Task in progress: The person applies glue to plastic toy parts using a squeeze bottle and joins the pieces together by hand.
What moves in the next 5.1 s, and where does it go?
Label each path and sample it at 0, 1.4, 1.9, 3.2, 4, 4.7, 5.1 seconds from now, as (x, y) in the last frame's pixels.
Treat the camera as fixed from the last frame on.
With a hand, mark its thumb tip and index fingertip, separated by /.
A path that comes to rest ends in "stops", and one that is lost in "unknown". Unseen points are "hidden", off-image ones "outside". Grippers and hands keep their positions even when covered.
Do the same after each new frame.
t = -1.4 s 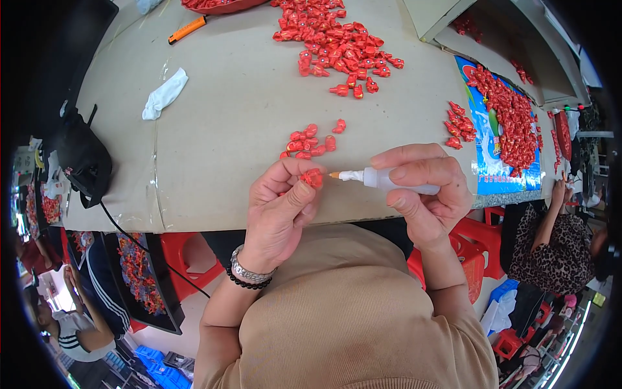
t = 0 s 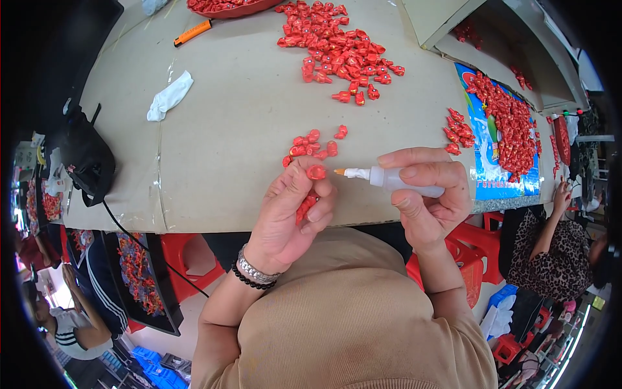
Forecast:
white glue squeeze bottle: (397, 178) (388, 181) hidden (357, 139) (400, 156) (392, 177) (387, 178)
pointed red toy head: (316, 172) (317, 172) (316, 174) (307, 180) (322, 177) (329, 188) (333, 194)
rounded red toy part: (341, 132) (341, 132) (341, 132) hidden (358, 167) (345, 186) (343, 186)
handful of red toy parts: (305, 207) (307, 205) (305, 205) (292, 215) (306, 216) (299, 201) (302, 204)
left hand: (301, 169)/(317, 168) (296, 165)/(317, 172) (299, 167)/(314, 168) (290, 179)/(306, 172) (311, 179)/(323, 166) (330, 194)/(329, 178) (335, 196)/(333, 181)
right hand: (396, 196)/(409, 171) (382, 194)/(396, 175) unknown

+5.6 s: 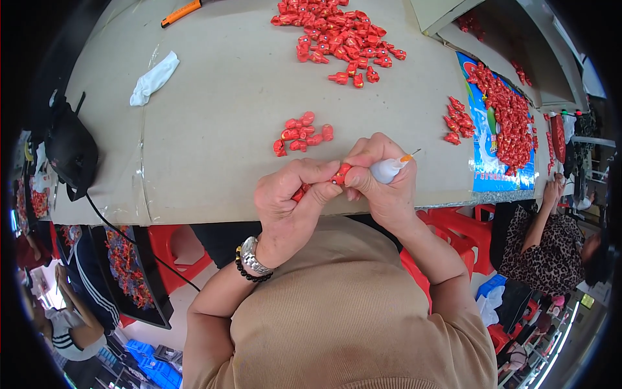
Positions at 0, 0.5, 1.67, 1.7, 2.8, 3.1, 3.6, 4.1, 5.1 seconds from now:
white glue squeeze bottle: (387, 170) (392, 164) (386, 190) (386, 190) (401, 188) (401, 188) (410, 182) (464, 122) (414, 148)
pointed red toy head: (335, 179) (326, 159) (333, 173) (333, 173) (342, 192) (343, 191) (352, 184) (437, 110) (438, 113)
rounded red toy part: (344, 171) (339, 152) (343, 173) (342, 172) (355, 190) (356, 190) (367, 183) (446, 114) (445, 119)
handful of red toy parts: (300, 193) hidden (293, 190) (292, 191) (301, 207) (301, 208) (302, 197) (303, 207) (306, 205)
left hand: (341, 185)/(338, 169) (312, 159)/(324, 157) (323, 171)/(333, 168) (325, 173)/(333, 168) (345, 201)/(327, 184) (345, 199)/(327, 184) (348, 194)/(326, 165) (316, 171)/(326, 154) (303, 158)/(328, 142)
right hand: (346, 172)/(357, 166) (344, 165)/(349, 138) (339, 184)/(350, 170) (340, 185)/(352, 169) (350, 197)/(363, 187) (349, 198)/(364, 187) (361, 187)/(376, 178) (448, 117)/(454, 112) (400, 160)/(402, 126)

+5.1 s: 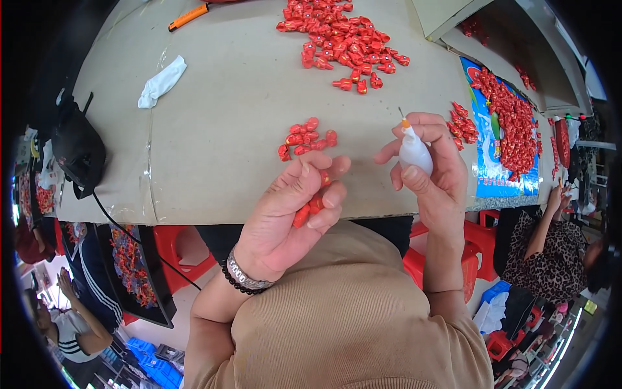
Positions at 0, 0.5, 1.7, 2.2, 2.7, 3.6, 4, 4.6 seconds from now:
white glue squeeze bottle: (414, 154) (409, 160) (395, 188) (392, 187) (398, 186) (394, 186) (391, 195) (390, 197)
pointed red toy head: (324, 179) (320, 173) (328, 172) (329, 173) (328, 169) (322, 170) stops
left hand: (305, 164)/(329, 148) (298, 160)/(329, 157) (307, 163)/(331, 172) (308, 162)/(333, 173) (307, 162)/(329, 165) (304, 164)/(318, 157) (304, 166)/(314, 154) (304, 164)/(313, 151)
right hand: (400, 166)/(402, 132) (400, 174)/(405, 138) (390, 205)/(410, 186) (385, 202)/(406, 184) (391, 203)/(413, 188) (387, 203)/(409, 188) (381, 209)/(406, 198) (383, 215)/(404, 200)

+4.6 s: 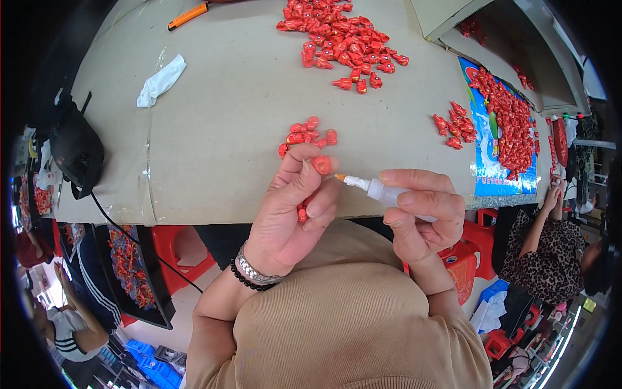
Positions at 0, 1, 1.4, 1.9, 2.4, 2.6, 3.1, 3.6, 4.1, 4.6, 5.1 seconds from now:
white glue squeeze bottle: (392, 195) (392, 187) (406, 180) (402, 170) (402, 175) (401, 175) (398, 174) (400, 174) (406, 172) (401, 174) (399, 175)
left hand: (306, 162)/(315, 150) (301, 159)/(333, 166) (299, 155)/(329, 163) (299, 156)/(325, 165) (299, 157)/(322, 163) stops
right hand: (385, 213)/(406, 198) (385, 203)/(408, 187) (406, 200)/(427, 179) (409, 174)/(422, 161) (407, 180)/(419, 166) (410, 180)/(421, 166) (406, 182)/(417, 165) (408, 179)/(419, 165) (415, 179)/(426, 161) (410, 181)/(421, 164) (406, 182)/(418, 168)

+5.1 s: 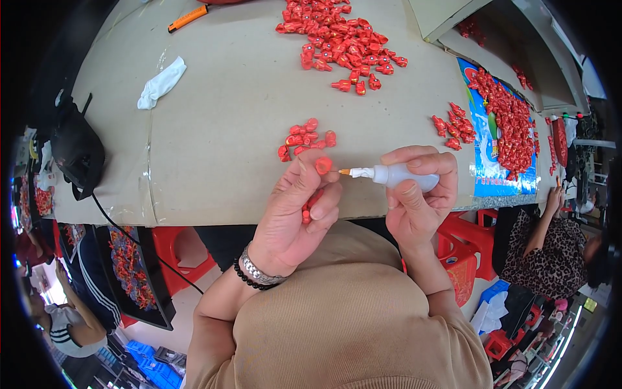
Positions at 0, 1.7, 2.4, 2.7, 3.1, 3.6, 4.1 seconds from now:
white glue squeeze bottle: (398, 176) (400, 174) (399, 178) (400, 180) (395, 182) (392, 184) (427, 139)
left hand: (301, 164)/(321, 161) (307, 169)/(319, 162) (308, 169)/(322, 161) (303, 164)/(326, 164) (299, 163)/(327, 168) (293, 159)/(328, 174) (285, 158)/(322, 175)
right hand: (405, 183)/(417, 169) (407, 182)/(419, 168) (399, 191)/(419, 173) (400, 195)/(419, 175) (392, 197)/(414, 180) (387, 197)/(409, 182) (423, 147)/(434, 126)

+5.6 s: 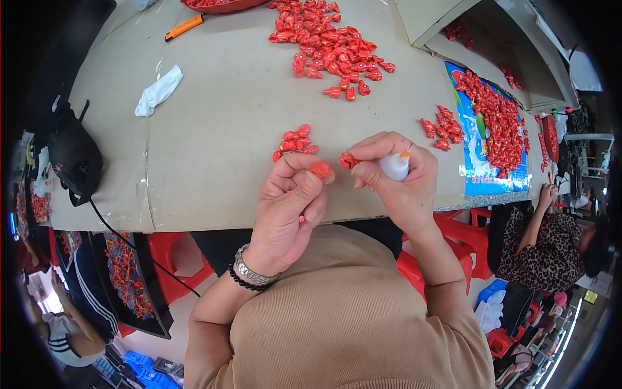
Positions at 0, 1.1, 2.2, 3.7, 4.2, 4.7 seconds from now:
white glue squeeze bottle: (394, 166) (374, 189) (368, 175) (470, 107) (314, 121) (286, 149)
crumpled white tissue: (158, 91) (158, 91) (158, 91) (159, 83) (166, 96) (216, 122)
rounded red toy part: (348, 160) (332, 176) (332, 171) hidden hidden hidden
handful of red toy parts: (302, 219) hidden (310, 206) hidden hidden hidden
left hand: (309, 171)/(318, 164) (302, 166)/(318, 186) (310, 160)/(319, 183) (155, 88)/(153, 86) (175, 85)/(178, 87) (216, 113)/(225, 109)
right hand: (355, 165)/(356, 155) (348, 181)/(346, 173) (334, 177)/(343, 170) (449, 106)/(454, 88) (301, 144)/(294, 116) (277, 165)/(264, 143)

